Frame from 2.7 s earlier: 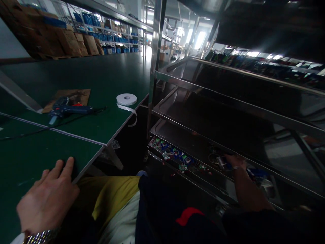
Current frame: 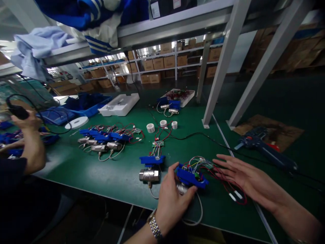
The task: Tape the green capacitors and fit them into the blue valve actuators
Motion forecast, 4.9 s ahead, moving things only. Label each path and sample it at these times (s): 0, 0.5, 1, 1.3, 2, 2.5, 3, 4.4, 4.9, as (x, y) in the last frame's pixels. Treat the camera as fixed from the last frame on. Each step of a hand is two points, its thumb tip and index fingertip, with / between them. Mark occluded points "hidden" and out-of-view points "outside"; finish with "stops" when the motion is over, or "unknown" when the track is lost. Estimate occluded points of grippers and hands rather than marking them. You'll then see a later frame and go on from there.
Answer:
green cylindrical capacitor with red lead: hidden (196, 176) (204, 167) (206, 186) outside outside outside (233, 204) (246, 226)
left hand: (193, 188)/(179, 164) (179, 190)/(176, 171) (201, 190)/(194, 170) (211, 196)/(208, 184) outside outside outside (269, 215)/(254, 223) outside/(257, 220)
right hand: (225, 163)/(218, 156) (207, 169)/(200, 176) (209, 161)/(205, 162) (212, 174)/(208, 179) outside (248, 206)/(249, 202) (302, 190)/(287, 189) (305, 237)/(306, 218) outside

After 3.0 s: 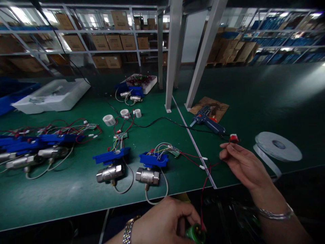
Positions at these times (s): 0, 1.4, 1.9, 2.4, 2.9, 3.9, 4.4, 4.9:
green cylindrical capacitor with red lead: (196, 234) (183, 174) (193, 186) (193, 179) (194, 180) (201, 180) (192, 186) (218, 173)
large roll of white foam tape: (278, 146) (232, 156) (254, 158) (247, 163) (239, 168) (267, 154) (249, 148) (249, 148)
left hand: outside/(203, 236) (204, 173)/(197, 182) (204, 195)/(200, 178) (207, 193)/(191, 177) (211, 198)/(190, 180) (214, 186)/(197, 165) (198, 191)/(183, 155) (148, 172)/(130, 155)
right hand: (225, 146)/(218, 148) (224, 177)/(224, 165) (252, 183)/(254, 156) unknown

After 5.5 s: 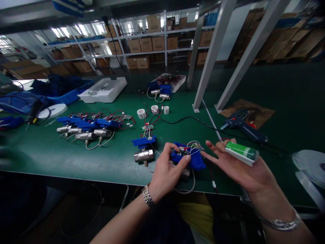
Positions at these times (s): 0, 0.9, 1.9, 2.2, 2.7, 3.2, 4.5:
blue valve actuator with steel valve and wires: (188, 161) (184, 176) (184, 174) (184, 174) (186, 173) (189, 180) (178, 149)
green cylindrical capacitor with red lead: (241, 152) (258, 172) (201, 173) (199, 173) (195, 174) (196, 182) (184, 144)
left hand: (188, 155)/(179, 153) (188, 161)/(174, 156) (182, 156)/(179, 155) (182, 155)/(179, 155) (181, 157)/(179, 157) (180, 162)/(179, 162) (127, 152)/(124, 150)
right hand: (240, 142)/(232, 142) (218, 140)/(207, 140) (195, 156)/(194, 161) (194, 158)/(194, 163) (207, 173)/(203, 161) (185, 171)/(186, 169) unknown

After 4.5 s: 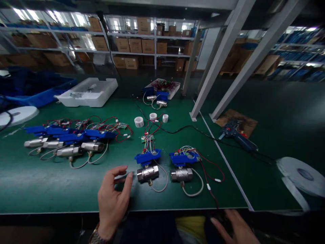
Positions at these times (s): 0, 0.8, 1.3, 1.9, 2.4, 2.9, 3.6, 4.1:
left hand: (131, 173)/(126, 169) (131, 167)/(128, 167) (127, 160)/(128, 161) (138, 130)/(140, 126) (143, 124)/(142, 130) (142, 121)/(143, 120) (145, 144)/(143, 136) (144, 140)/(140, 135)

